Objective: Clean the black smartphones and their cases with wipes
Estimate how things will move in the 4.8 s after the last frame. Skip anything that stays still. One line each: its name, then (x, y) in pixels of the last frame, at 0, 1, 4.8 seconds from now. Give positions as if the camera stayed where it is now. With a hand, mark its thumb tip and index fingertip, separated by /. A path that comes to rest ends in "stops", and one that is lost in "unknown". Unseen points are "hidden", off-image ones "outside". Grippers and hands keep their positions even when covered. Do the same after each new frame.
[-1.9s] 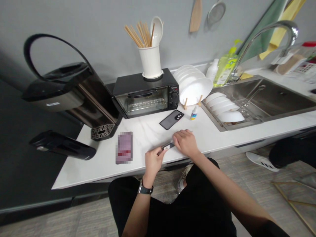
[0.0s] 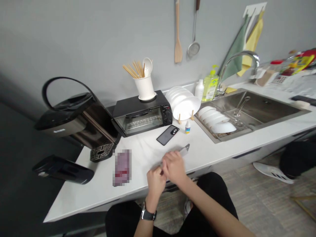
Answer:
left hand: (163, 168)/(165, 173) (169, 154)/(172, 157) (168, 154)/(170, 152)
right hand: (165, 158)/(165, 163) (162, 148)/(162, 154) (156, 154)/(157, 156)

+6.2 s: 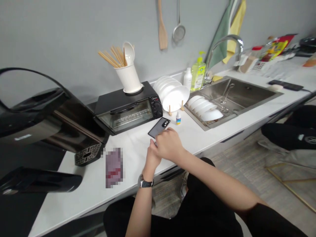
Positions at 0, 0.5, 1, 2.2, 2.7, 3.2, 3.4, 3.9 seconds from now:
right hand: (152, 141)/(157, 143) (152, 143)/(157, 144) (153, 148)/(155, 148) (161, 150)/(160, 151) (151, 159)/(150, 151) (148, 164)/(145, 153) (172, 141)/(169, 142) (176, 137)/(172, 137)

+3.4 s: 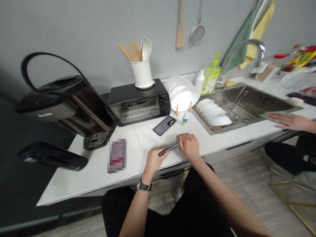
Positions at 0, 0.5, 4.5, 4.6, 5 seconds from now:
white cleaning wipe: hidden hidden hidden (181, 138) (173, 132)
left hand: (168, 152)/(168, 154) (167, 152)/(166, 155) (164, 144)/(163, 150) stops
right hand: (175, 139)/(173, 140) (180, 136)/(176, 135) (158, 135)/(156, 135) (156, 137)/(154, 137) (157, 137)/(154, 137)

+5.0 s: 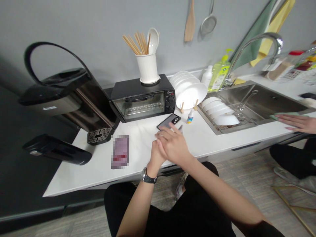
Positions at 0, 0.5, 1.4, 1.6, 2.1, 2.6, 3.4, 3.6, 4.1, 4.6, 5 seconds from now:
black smartphone: hidden hidden hidden hidden (175, 145) (174, 145) (168, 147) (174, 143) (170, 146) (174, 144) (173, 143)
white cleaning wipe: (180, 130) (182, 132) (183, 128) (183, 132) (178, 136) (183, 139) (179, 144) (169, 144) (171, 142) (165, 146) (165, 143)
left hand: (168, 143)/(168, 147) (168, 143)/(167, 148) (167, 143)/(169, 148) (167, 143)/(170, 147) (177, 151)/(176, 139) (177, 152)/(173, 139) (167, 156)/(158, 135) stops
right hand: (162, 134)/(159, 134) (162, 135)/(159, 135) (161, 138)/(158, 133) (159, 140)/(157, 134) (185, 139)/(181, 141) (172, 144)/(170, 137) (177, 157)/(173, 145) (163, 157)/(163, 144) (165, 155)/(165, 142) (163, 162)/(160, 148) (159, 161)/(158, 146)

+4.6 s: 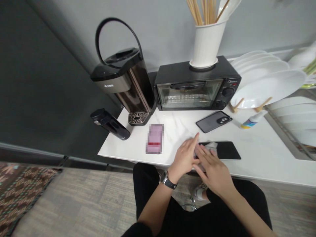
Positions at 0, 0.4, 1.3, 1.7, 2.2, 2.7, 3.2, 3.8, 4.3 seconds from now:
white cleaning wipe: (208, 149) (208, 146) (207, 148) (208, 148) (207, 152) (211, 152) (219, 156) (218, 145) (208, 151)
right hand: (200, 165)/(200, 149) (196, 163)/(198, 146) (197, 165)/(199, 147) (195, 166)/(199, 148) (198, 170)/(197, 153) (207, 168)/(205, 152) (213, 167)/(211, 152) (207, 161)/(210, 145) (201, 171)/(202, 152)

